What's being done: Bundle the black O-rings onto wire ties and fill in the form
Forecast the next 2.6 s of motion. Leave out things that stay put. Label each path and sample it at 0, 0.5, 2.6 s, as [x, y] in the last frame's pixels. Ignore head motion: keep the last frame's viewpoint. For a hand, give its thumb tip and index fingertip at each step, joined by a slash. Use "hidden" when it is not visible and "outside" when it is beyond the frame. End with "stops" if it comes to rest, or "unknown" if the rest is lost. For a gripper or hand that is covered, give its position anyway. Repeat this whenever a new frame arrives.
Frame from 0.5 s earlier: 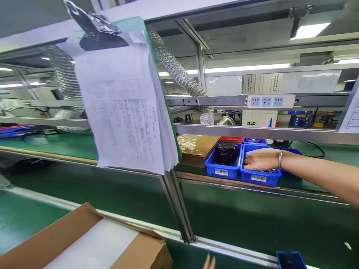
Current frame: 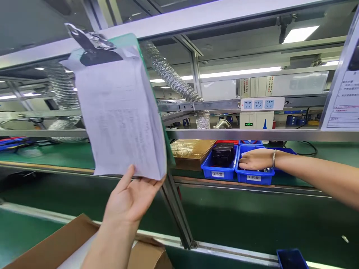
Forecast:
green clipboard with paper forms: [119, 113] [108, 115] outside
right hand: [244, 164]/[246, 168] [246, 162]/[246, 166] outside

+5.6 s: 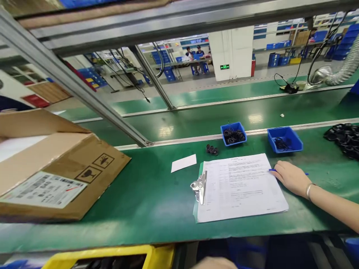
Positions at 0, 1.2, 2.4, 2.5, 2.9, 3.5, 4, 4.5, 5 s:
blue pen: [286, 172] [286, 171] [278, 244] outside [281, 219] [275, 206] [272, 202] [271, 201] [272, 197]
small white paper label: [184, 163] [248, 171] [249, 206] [244, 212] [244, 214] [249, 212] [248, 210] [247, 210] [246, 207]
left hand: [203, 237]/[210, 229] [259, 185]/[256, 184] [228, 231]/[243, 224] [226, 232]/[245, 229] [243, 231]/[244, 224] [249, 219]/[250, 211] [245, 214]/[247, 208] [246, 213]/[247, 207] [248, 221]/[248, 207]
right hand: [272, 170]/[279, 174] [266, 180]/[283, 178] [265, 236]/[273, 253] [264, 251]/[266, 264] [258, 226]/[270, 224] [253, 208]/[273, 215] [252, 204]/[270, 211] [252, 205]/[269, 210] [252, 201]/[271, 204]

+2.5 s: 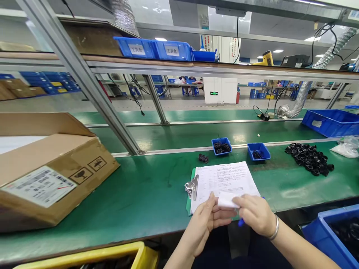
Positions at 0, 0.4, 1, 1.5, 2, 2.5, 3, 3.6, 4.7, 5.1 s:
blue pen: [241, 222] [250, 191] [247, 187] [246, 185] [245, 185] [246, 182] [243, 186] [258, 185] [252, 180] [248, 184]
small white paper label: [228, 200] [227, 198] [231, 193] [230, 192] [230, 193] [231, 192] [230, 189] [220, 189] [235, 180] [231, 185]
left hand: [218, 194]/[229, 200] [227, 197]/[228, 199] [231, 193]/[232, 191] [229, 192]/[230, 191] [229, 192]/[230, 191] [230, 197]/[231, 191] [229, 195]/[230, 187] [223, 192]/[221, 186] [216, 187]/[209, 178] [223, 188]/[219, 184]
right hand: [240, 210]/[241, 219] [237, 197]/[244, 197] [234, 189]/[246, 193] [233, 188]/[245, 191] [233, 189]/[244, 191] [233, 185]/[245, 186] [230, 198]/[242, 192] [241, 187]/[252, 183] [240, 181]/[252, 184] [236, 186]/[248, 188]

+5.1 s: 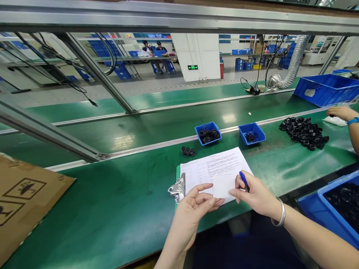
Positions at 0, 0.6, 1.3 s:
blue pen: [246, 183] [244, 198] [227, 207]
small white paper label: [224, 187] [219, 195] [217, 194]
right hand: [231, 190]/[246, 188] [226, 196]/[240, 194] [225, 203]/[221, 204]

